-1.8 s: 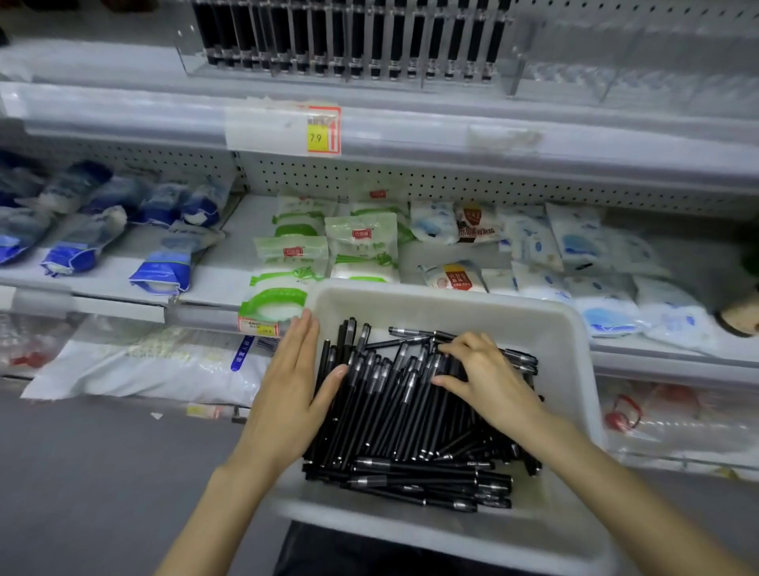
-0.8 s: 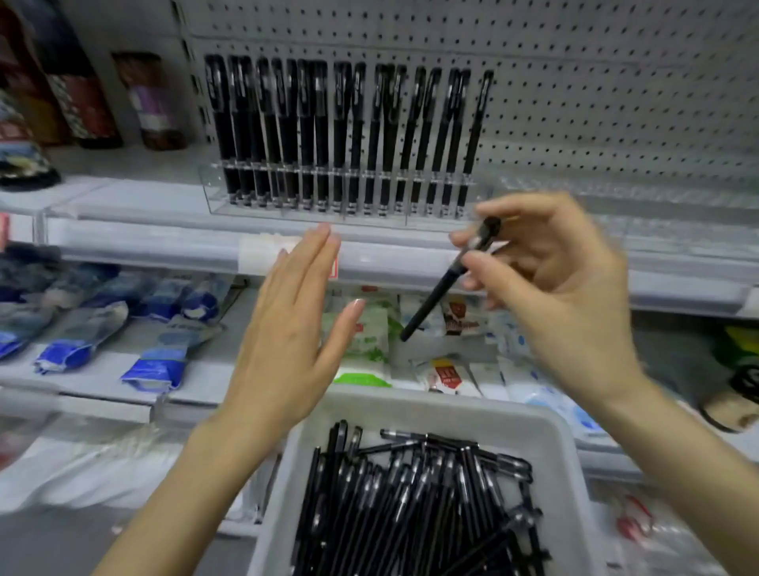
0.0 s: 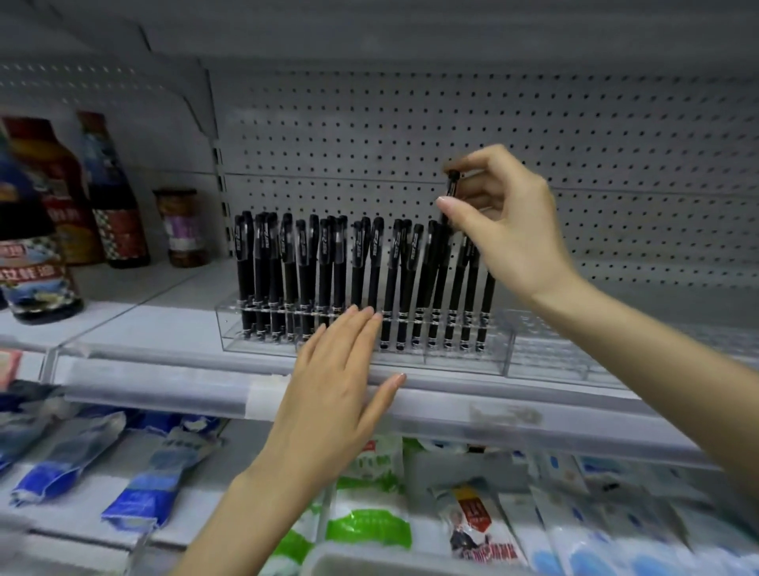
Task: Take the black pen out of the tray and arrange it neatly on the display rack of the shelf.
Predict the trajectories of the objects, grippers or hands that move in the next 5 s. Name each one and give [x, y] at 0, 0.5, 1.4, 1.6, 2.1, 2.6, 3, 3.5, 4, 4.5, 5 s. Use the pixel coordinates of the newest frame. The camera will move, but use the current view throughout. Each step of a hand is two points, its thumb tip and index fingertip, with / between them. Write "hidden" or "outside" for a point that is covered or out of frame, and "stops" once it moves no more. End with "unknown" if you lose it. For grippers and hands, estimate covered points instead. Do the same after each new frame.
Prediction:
black pen: [435, 252] [423, 287] [417, 289] stops
black pen: hidden hidden hidden hidden outside [413, 510] [481, 220] [460, 253] [445, 283] [440, 285] [434, 287]
left hand: [401, 364]/[376, 316] [403, 370]/[377, 313] outside outside outside [290, 527]/[265, 419] [402, 368]/[379, 312] [393, 372]/[375, 314] [400, 372]/[384, 311] [401, 359]/[383, 302] [404, 376]/[386, 313]
right hand: [437, 197]/[446, 171] [414, 241]/[416, 207] outside outside outside [447, 498]/[442, 438] [504, 171]/[520, 124] [471, 214]/[477, 183] [453, 233]/[444, 204] [433, 229]/[441, 209] [446, 260]/[455, 234]

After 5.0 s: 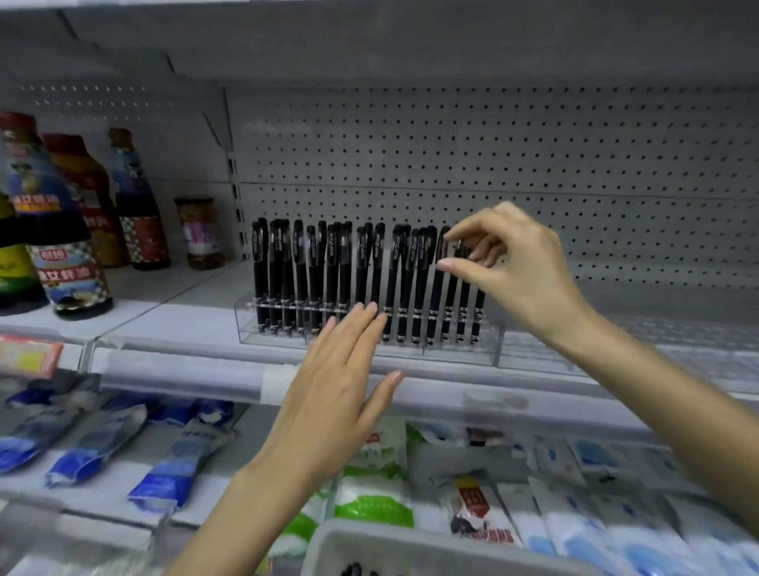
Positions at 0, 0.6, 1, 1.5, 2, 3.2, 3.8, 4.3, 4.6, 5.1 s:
black pen: hidden hidden hidden outside [476, 413] [452, 288] [449, 283] stops
left hand: [401, 365]/[386, 310] outside outside outside [376, 451]/[360, 381] [427, 363]/[412, 312] [344, 528]/[327, 451] outside stops
right hand: [438, 263]/[446, 239] outside outside outside [498, 394]/[525, 365] [451, 253]/[459, 230] [411, 518]/[406, 475] outside outside outside

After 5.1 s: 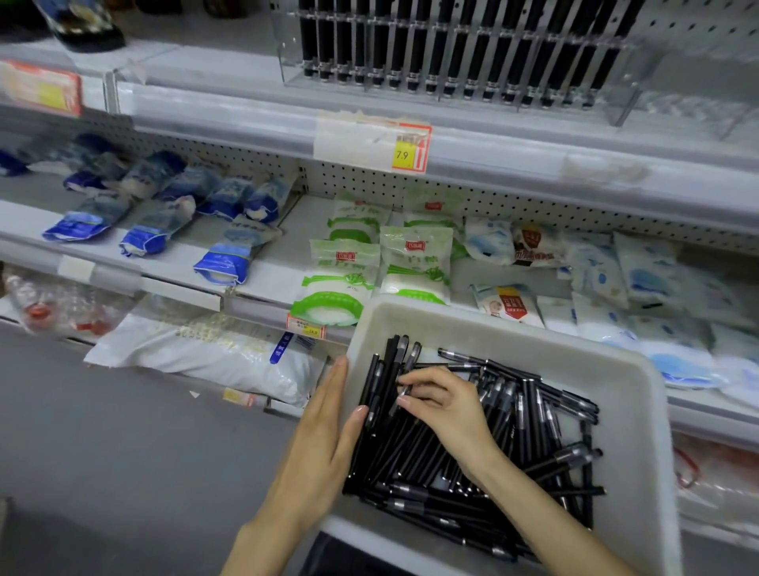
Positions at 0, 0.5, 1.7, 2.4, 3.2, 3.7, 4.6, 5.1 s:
black pen: [384, 430] [576, 165] outside outside hidden hidden hidden hidden
black pen: hidden hidden hidden hidden hidden hidden [443, 389] outside
left hand: [364, 405]/[346, 355] [416, 264]/[399, 193] [559, 61]/[523, 34] [560, 65]/[525, 33] [368, 416]/[349, 354] [364, 417]/[344, 360] [384, 342]/[371, 282] [639, 22]/outside
right hand: [398, 403]/[399, 381] [638, 109]/[677, 54] outside outside [407, 389]/[407, 360] [418, 411]/[423, 376] [465, 333]/[459, 328] outside

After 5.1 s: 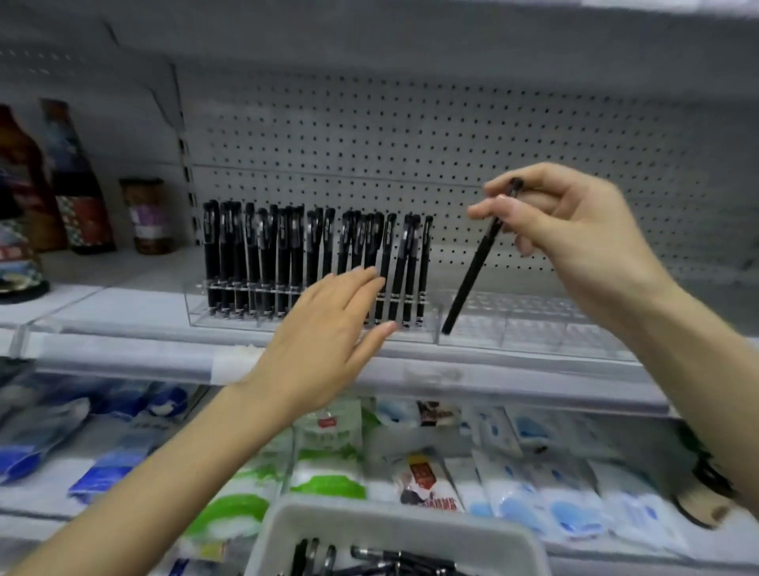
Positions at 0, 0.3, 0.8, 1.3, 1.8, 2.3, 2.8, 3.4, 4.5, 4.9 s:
black pen: [482, 257] [461, 218] [437, 260] [430, 268] [426, 282] hidden hidden hidden hidden hidden
black pen: hidden hidden hidden hidden hidden hidden hidden hidden [225, 238] [213, 225]
left hand: [398, 320]/[383, 273] [397, 322]/[383, 297] [393, 328]/[381, 300] [394, 326]/[382, 298] [339, 429]/[328, 372] outside/[243, 574] outside outside [168, 323]/[147, 288] [199, 313]/[190, 284]
right hand: [488, 202]/[486, 189] [472, 182]/[473, 170] [435, 224]/[434, 209] [420, 248]/[435, 224] [389, 372]/[398, 343] outside/[327, 537] outside/[315, 542] outside [208, 204]/[233, 177] [192, 185]/[212, 168]

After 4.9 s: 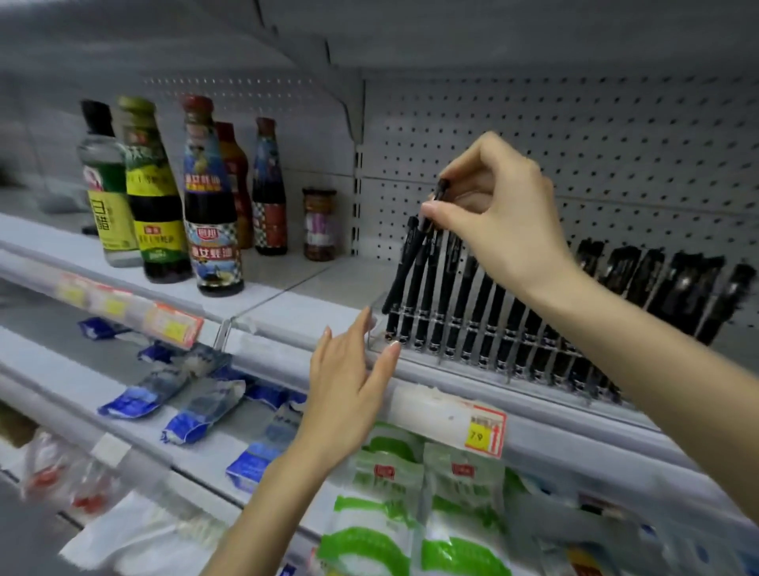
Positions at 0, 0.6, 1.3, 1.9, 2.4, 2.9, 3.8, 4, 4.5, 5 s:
black pen: [414, 247] [397, 274] [394, 286] stops
black pen: hidden hidden hidden hidden hidden outside [476, 273] [437, 254] [423, 247] [413, 276]
left hand: [392, 346]/[372, 306] [391, 346]/[373, 304] [391, 339]/[372, 305] outside/[417, 550] outside outside [373, 327]/[353, 289] [390, 327]/[361, 293] [404, 334]/[389, 308] [408, 328]/[387, 308]
right hand: [418, 203]/[447, 185] [389, 223]/[402, 207] [391, 238]/[402, 218] outside/[432, 575] outside outside [485, 219]/[481, 189] [446, 202]/[456, 177] [432, 191]/[442, 173] [412, 223]/[417, 212]

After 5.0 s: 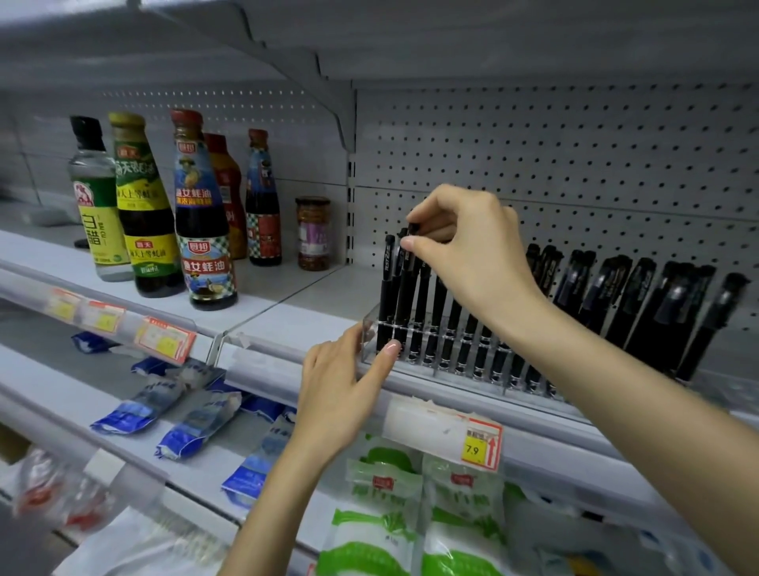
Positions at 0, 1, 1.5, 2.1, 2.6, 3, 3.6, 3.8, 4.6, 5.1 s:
black pen: hidden hidden hidden hidden outside outside [473, 221] [436, 245] [422, 286] [419, 295]
left hand: [402, 342]/[381, 320] [382, 454]/[389, 420] outside outside outside outside [358, 319]/[326, 284] [380, 330]/[352, 293] unknown
right hand: [403, 236]/[407, 225] [440, 422]/[443, 376] outside outside outside outside [480, 151]/[494, 131] [433, 191]/[444, 174] [411, 238]/[418, 221] [410, 253]/[413, 221]

